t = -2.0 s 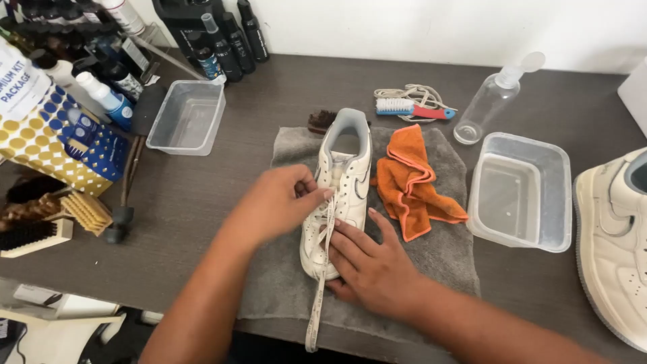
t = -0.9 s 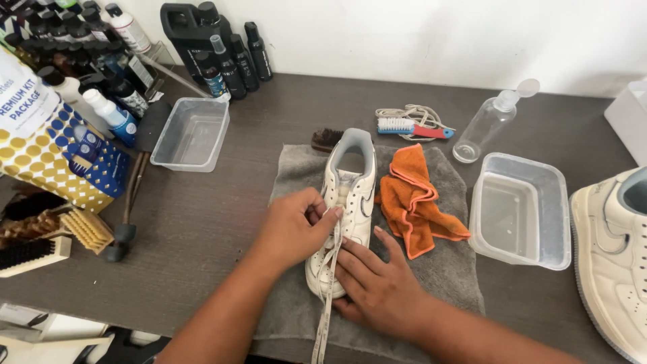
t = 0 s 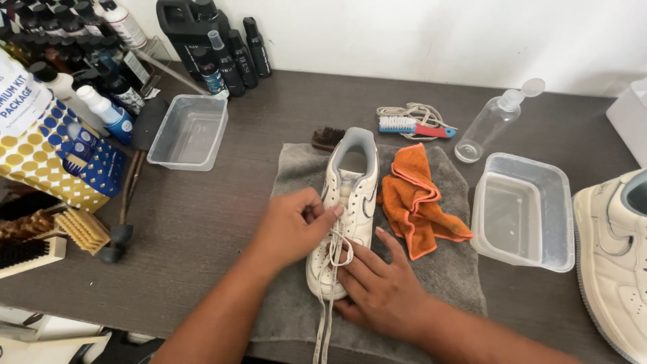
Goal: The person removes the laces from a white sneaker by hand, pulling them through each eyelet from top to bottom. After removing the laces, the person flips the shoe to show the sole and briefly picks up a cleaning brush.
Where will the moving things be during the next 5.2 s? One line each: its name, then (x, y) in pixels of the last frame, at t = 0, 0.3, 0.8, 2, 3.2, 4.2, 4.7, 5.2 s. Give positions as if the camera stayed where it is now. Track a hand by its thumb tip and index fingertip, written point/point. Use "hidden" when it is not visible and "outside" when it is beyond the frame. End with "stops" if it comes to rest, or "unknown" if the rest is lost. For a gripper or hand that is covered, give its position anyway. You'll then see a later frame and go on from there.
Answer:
white shoelace: (335, 255) (335, 257) (333, 259) (330, 257) (338, 244) (341, 280) (323, 274) (318, 303)
left hand: (339, 212)/(314, 227) (334, 223)/(318, 238) (328, 207)/(302, 226) (339, 238)/(307, 250) (353, 328)/(322, 319) (330, 284)/(322, 288) (333, 219)/(332, 219) (355, 215)/(342, 221)

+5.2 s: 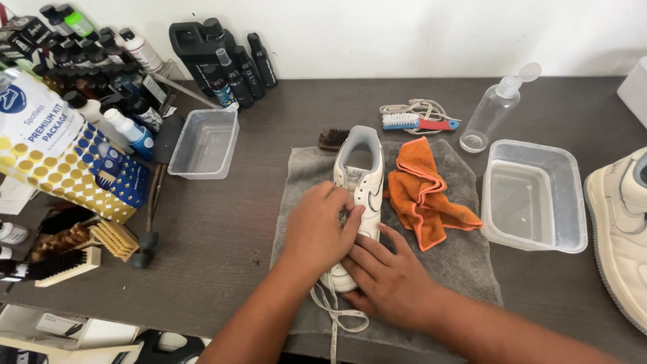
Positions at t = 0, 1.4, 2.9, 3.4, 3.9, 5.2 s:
white shoelace: (330, 293) (328, 296) (330, 282) (338, 276) (336, 278) (343, 244)
left hand: (361, 208)/(349, 215) (361, 213)/(345, 217) (348, 212)/(364, 201) (335, 253)/(365, 262) (355, 208)/(360, 207) (379, 313)/(393, 319)

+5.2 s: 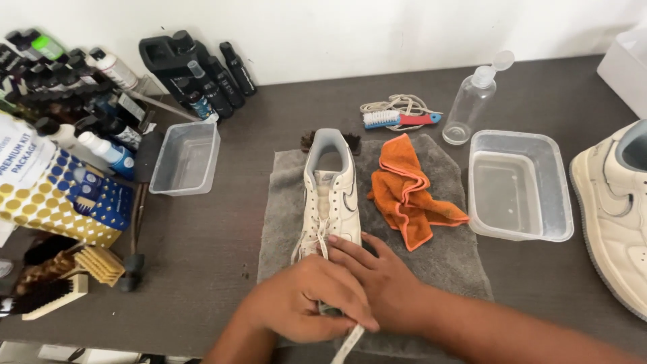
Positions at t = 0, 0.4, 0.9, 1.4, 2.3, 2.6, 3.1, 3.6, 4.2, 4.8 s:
white shoelace: (321, 253) (313, 291) (314, 298) (316, 310) stops
left hand: (362, 322)/(375, 327) (331, 226)/(325, 217) (313, 214)/(313, 215) (340, 225)/(324, 222) (335, 222)/(323, 229) (332, 232)/(320, 238) (339, 223)/(328, 230) (341, 224)/(324, 230) (341, 221)/(329, 229) (344, 223)/(328, 234)

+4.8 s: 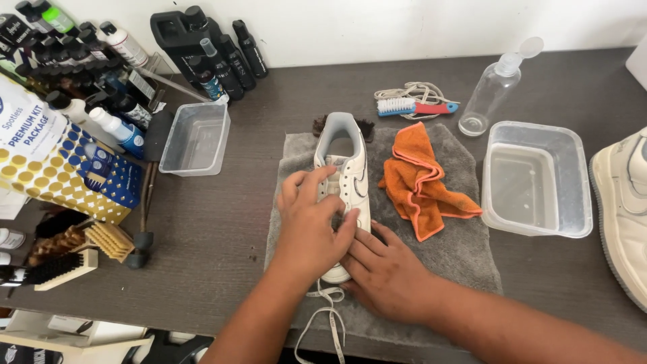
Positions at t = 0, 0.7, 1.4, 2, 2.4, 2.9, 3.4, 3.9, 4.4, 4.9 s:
white shoelace: (325, 297) (325, 264) (330, 295) (339, 270) (343, 278) (340, 248) (337, 287) (357, 299) (335, 283) (334, 295)
left hand: (355, 211)/(338, 221) (318, 196)/(323, 197) (368, 247)/(359, 256) (347, 209)/(354, 208) (376, 284)/(388, 287) (366, 313)/(389, 324) (338, 210)/(357, 205) (374, 272)/(385, 266) (309, 205)/(321, 211) (323, 206)/(324, 208)
right hand: (339, 282)/(337, 249) (341, 283)/(339, 253) (345, 280)/(337, 260) (342, 279)/(334, 249) (345, 287)/(326, 258) (346, 283)/(331, 244) (340, 283)/(342, 251) (340, 273)/(328, 260) (343, 282)/(332, 249) (338, 282)/(331, 249)

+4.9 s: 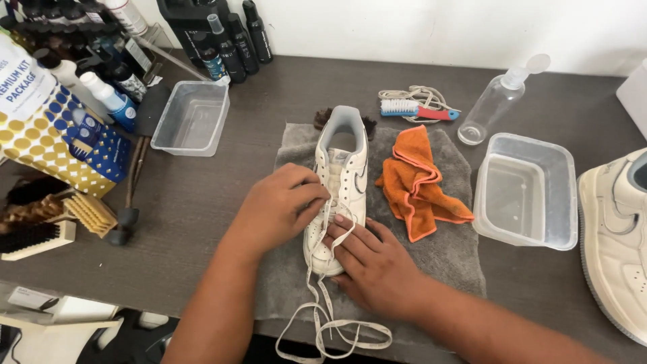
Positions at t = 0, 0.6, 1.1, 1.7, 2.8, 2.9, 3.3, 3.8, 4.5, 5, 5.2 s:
white shoelace: (326, 288) (325, 294) (327, 291) (327, 289) (328, 285) (328, 285) (335, 278) (325, 268) (331, 280) (327, 274) (326, 276)
left hand: (323, 198)/(324, 200) (308, 202)/(325, 199) (323, 202)/(321, 205) (308, 195)/(322, 197) (329, 204)/(314, 215) (323, 202)/(309, 216) (330, 291)/(319, 299) (317, 196)/(306, 209) (309, 289)/(304, 296) (323, 197)/(308, 208) (314, 203)/(307, 209)
right hand: (330, 276)/(325, 242) (331, 278)/(324, 240) (332, 280)/(326, 241) (334, 279)/(330, 242) (332, 278)/(334, 247) (333, 278)/(334, 247) (335, 279)/(337, 251) (335, 278)/(327, 243) (335, 278)/(334, 247) (335, 278)/(327, 241) (335, 277)/(326, 241)

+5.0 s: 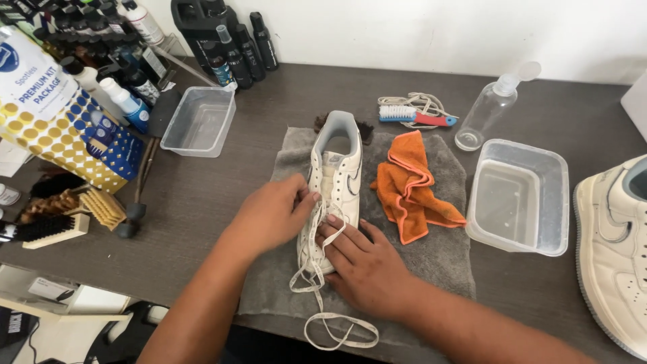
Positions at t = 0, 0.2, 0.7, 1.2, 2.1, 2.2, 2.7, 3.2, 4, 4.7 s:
white shoelace: (315, 271) (315, 273) (319, 282) (317, 282) (322, 266) (322, 264) (324, 260) (319, 259) (318, 259) (318, 253)
left hand: (315, 196)/(300, 206) (306, 202)/(300, 208) (298, 337)/(294, 344) (295, 232)/(307, 230) (314, 217)/(315, 214) (317, 218)/(316, 217) (296, 223)/(315, 214) (305, 228)/(310, 217) (311, 208)/(301, 216) (326, 202)/(301, 208)
right hand: (325, 275)/(317, 238) (324, 275)/(316, 239) (328, 273)/(324, 244) (329, 274)/(321, 240) (327, 275)/(326, 245) (328, 276)/(328, 251) (326, 272)/(315, 237) (325, 270)/(322, 239) (327, 273)/(323, 240) (338, 269)/(328, 235)

